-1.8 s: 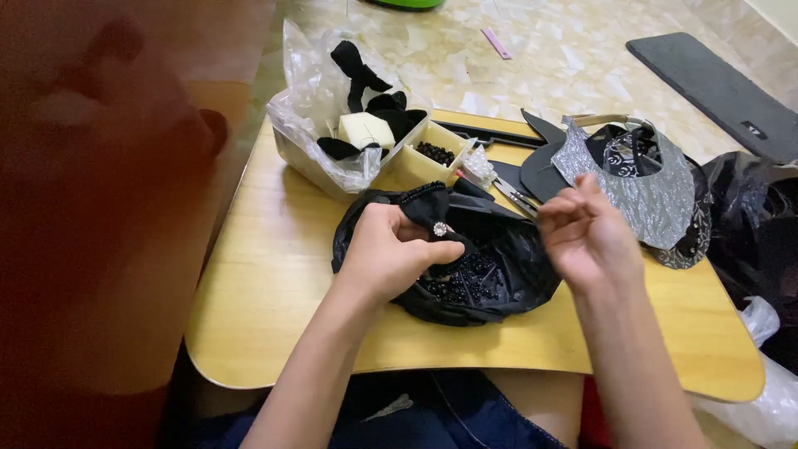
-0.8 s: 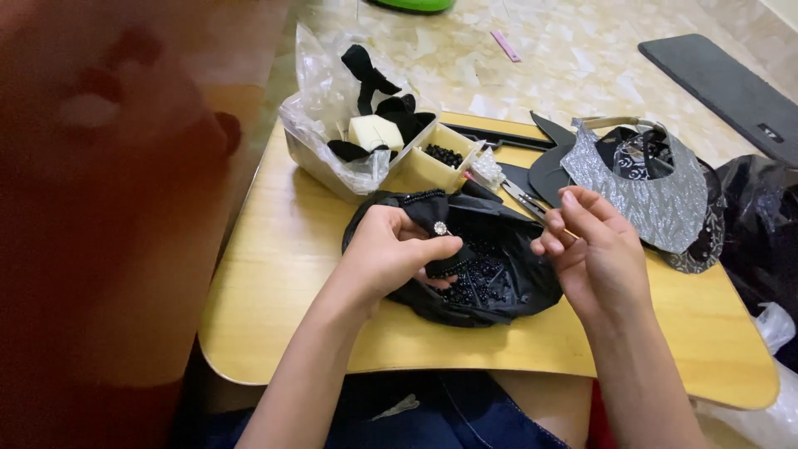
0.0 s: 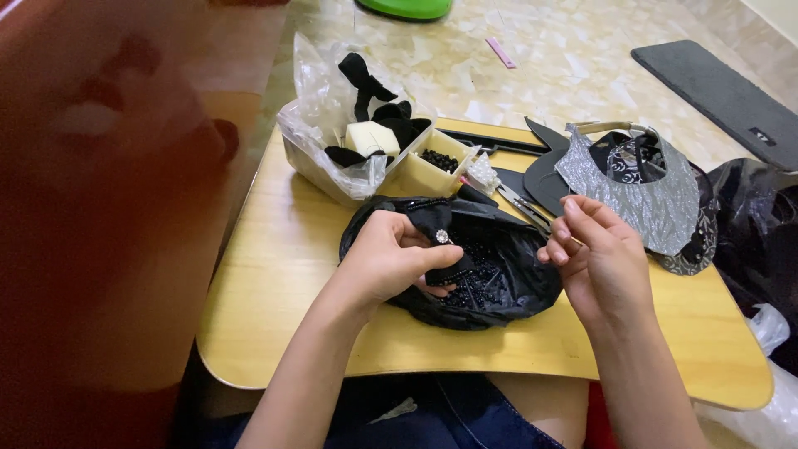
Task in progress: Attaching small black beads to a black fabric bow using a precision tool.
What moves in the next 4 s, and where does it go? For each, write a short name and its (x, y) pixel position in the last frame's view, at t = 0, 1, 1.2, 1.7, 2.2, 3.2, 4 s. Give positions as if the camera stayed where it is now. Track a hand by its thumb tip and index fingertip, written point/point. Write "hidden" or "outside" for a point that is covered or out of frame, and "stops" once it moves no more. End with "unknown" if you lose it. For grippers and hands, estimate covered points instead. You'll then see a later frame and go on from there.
black fabric bow with rhinestone center: (441, 236) (443, 237) (443, 237) (443, 236) (417, 218) (417, 253) (417, 252)
thin beading needle: (577, 241) (577, 244) (577, 244) (578, 244) (542, 210) (482, 273) (485, 273)
left hand: (452, 256)/(452, 257) (454, 257)/(453, 257) (456, 258)/(454, 258) (453, 257)/(452, 256) (435, 231)/(430, 229) (418, 267)/(408, 272) (414, 268)/(409, 272)
right hand: (574, 200)/(569, 199) (573, 204)/(568, 202) (574, 204)/(569, 203) (576, 205)/(570, 202) (547, 215)/(540, 215) (495, 287)/(493, 278) (495, 280)/(482, 273)

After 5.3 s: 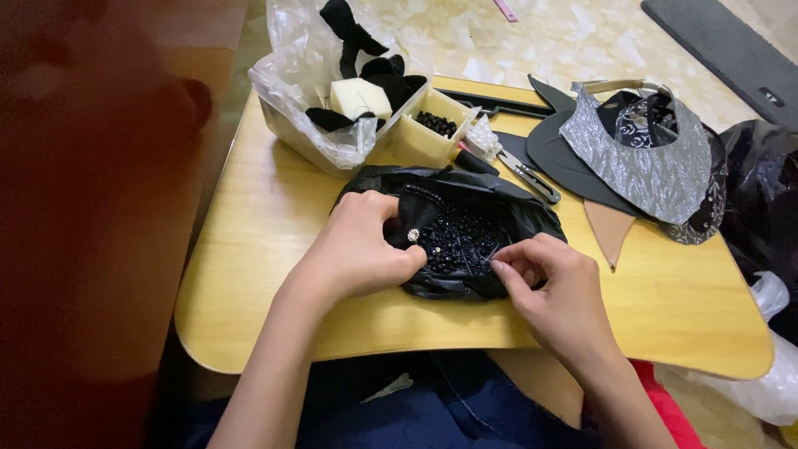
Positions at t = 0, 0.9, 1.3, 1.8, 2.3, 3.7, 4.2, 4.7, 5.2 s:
right hand: (503, 271)/(494, 263) (507, 276)/(500, 267) (514, 273)/(507, 263) (513, 280)/(505, 270) (509, 279)/(493, 265) (511, 285)/(507, 280) (507, 287)/(492, 275) (516, 272)/(509, 262) (515, 276)/(504, 256)

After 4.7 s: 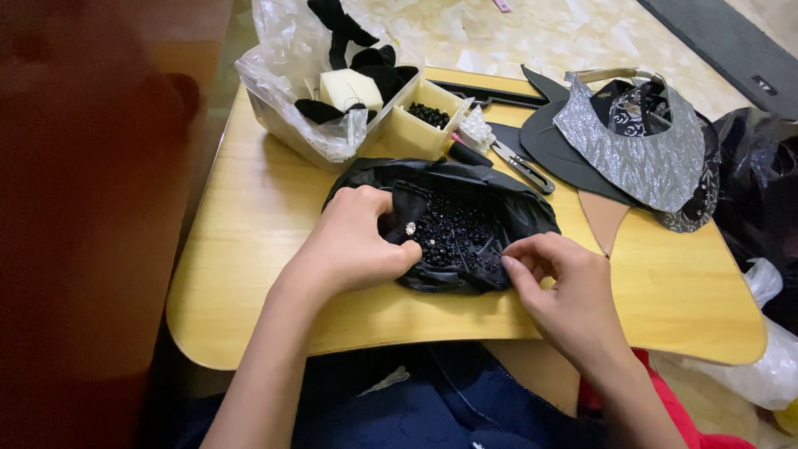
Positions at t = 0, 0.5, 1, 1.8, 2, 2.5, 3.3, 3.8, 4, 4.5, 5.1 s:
black fabric bow with rhinestone center: (410, 226) (410, 228) (419, 219) (425, 226) (427, 227) (431, 232) hidden hidden hidden (457, 190) (466, 196)
thin beading needle: (497, 254) (498, 254) (489, 233) (473, 194) (472, 189) (476, 209) (541, 175) (522, 180) (514, 183) (494, 188) (505, 187)
left hand: (402, 245)/(394, 251) (400, 247)/(396, 252) (412, 233)/(402, 204) (465, 198)/(472, 178) (465, 190)/(471, 176) (474, 228)/(478, 223) (464, 178)/(465, 180) (519, 191)/(519, 176) (501, 191)/(489, 187) (463, 200)/(474, 195) (494, 211)/(483, 173)
right hand: (512, 266)/(504, 256) (511, 270)/(500, 250) (526, 238)/(516, 221) (476, 197)/(466, 203) (477, 194)/(471, 200) (486, 193)/(473, 202) (560, 170)/(548, 176) (545, 181)/(509, 170) (523, 178)/(516, 213) (514, 198)/(500, 199) (525, 192)/(515, 193)

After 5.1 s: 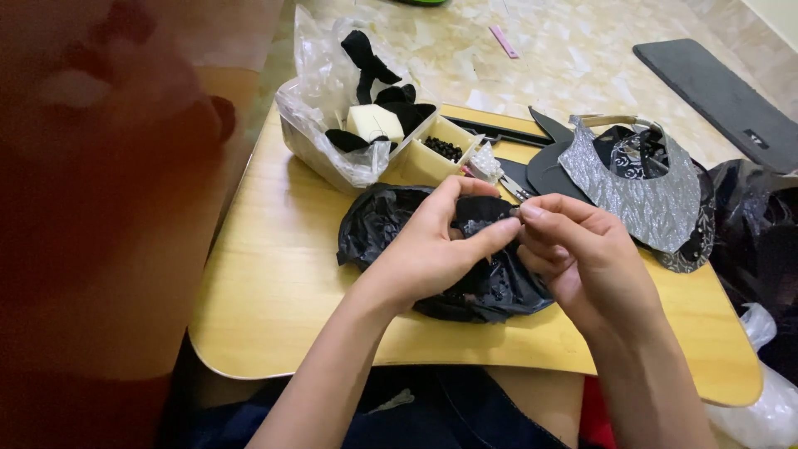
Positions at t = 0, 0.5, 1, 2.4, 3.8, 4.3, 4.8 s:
black fabric bow with rhinestone center: (480, 216) (472, 211) (484, 223) (487, 181) (489, 187) (490, 172) (486, 181)
thin beading needle: (516, 210) (519, 212) hidden (500, 232) hidden hidden hidden
left hand: (507, 230)/(496, 196) (491, 224)/(500, 204) (448, 196)/(441, 196) (489, 223)/(491, 220) (452, 193)/(454, 188) (450, 175)/(462, 173) (452, 187)/(461, 183)
right hand: (535, 214)/(525, 215) (537, 213)/(518, 226) (536, 217)/(524, 221) (516, 236)/(509, 226) (537, 222)/(537, 223) (534, 222)/(533, 220) (530, 226)/(531, 225)

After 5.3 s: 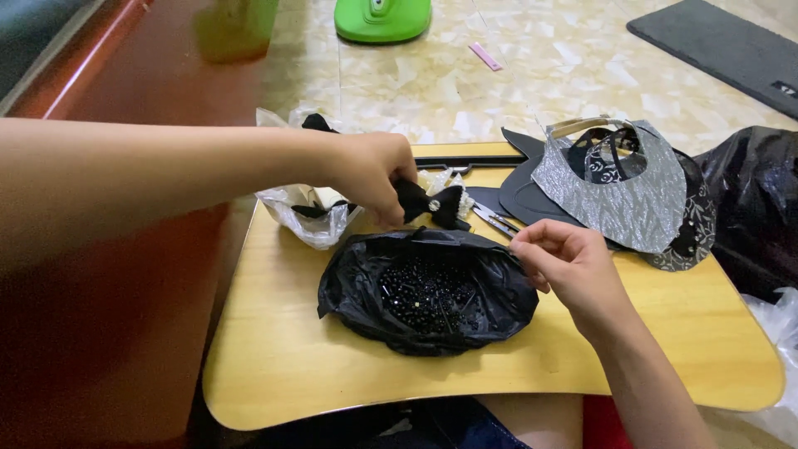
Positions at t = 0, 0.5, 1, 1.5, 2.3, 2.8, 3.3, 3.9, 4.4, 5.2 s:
black fabric bow with rhinestone center: (433, 205) (383, 193) (491, 175) (452, 177) (346, 202) (342, 207) (346, 208) (348, 215) (366, 216) (486, 160)
thin beading needle: hidden hidden hidden hidden (402, 219) (382, 234) (388, 234) (383, 232) (399, 223) hidden
left hand: (391, 225)/(402, 215) (342, 218)/(354, 198) (458, 205)/(462, 194) (444, 221)/(441, 204) (380, 227)/(375, 214) (377, 233)/(372, 219) (380, 234)/(372, 218) (378, 230)/(371, 215) (396, 233)/(383, 209) (465, 191)/(471, 173)
right hand: (513, 250)/(512, 252) (482, 252)/(483, 249) (488, 181)/(474, 186) (514, 231)/(509, 240) (420, 230)/(409, 238) (395, 243)/(392, 257) (400, 242)/(397, 257) (390, 242)/(386, 255) (406, 236)/(402, 248) (473, 188)/(469, 199)

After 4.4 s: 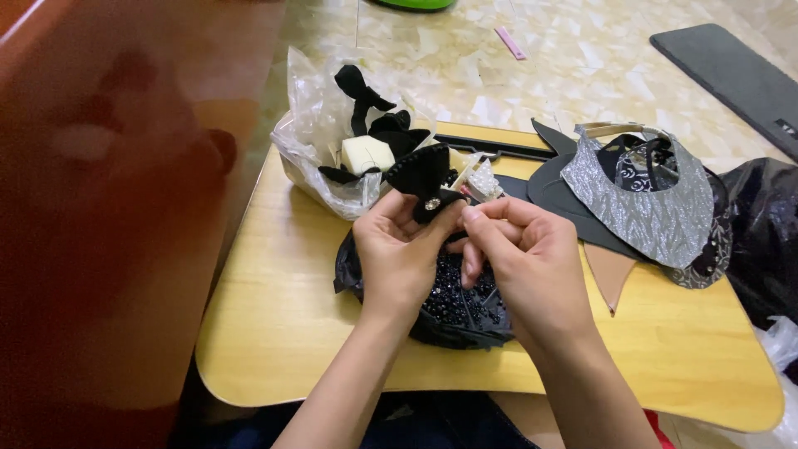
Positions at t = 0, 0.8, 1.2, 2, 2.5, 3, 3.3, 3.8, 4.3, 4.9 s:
black fabric bow with rhinestone center: (426, 190) (538, 153) (536, 147) (585, 155) (564, 157) (462, 175) (426, 172) (436, 176) (450, 187) (487, 207)
thin beading needle: (465, 201) hidden hidden hidden hidden hidden hidden hidden hidden (527, 208)
left hand: (457, 211)/(445, 186) (513, 181)/(520, 164) (507, 172)/(515, 156) (564, 184)/(568, 169) (587, 194)/(564, 182) (500, 203)/(488, 201) (465, 201)/(455, 199) (445, 183)/(462, 202) (461, 195)/(476, 218) (487, 221)/(502, 239)
right hand: (470, 215)/(464, 227) (528, 178)/(518, 189) (525, 170)/(513, 187) (586, 187)/(576, 192) (645, 182)/(632, 195) (518, 190)/(498, 192) (560, 192)/(565, 188) (608, 184)/(598, 189) (605, 183)/(594, 186) (519, 219)/(500, 217)

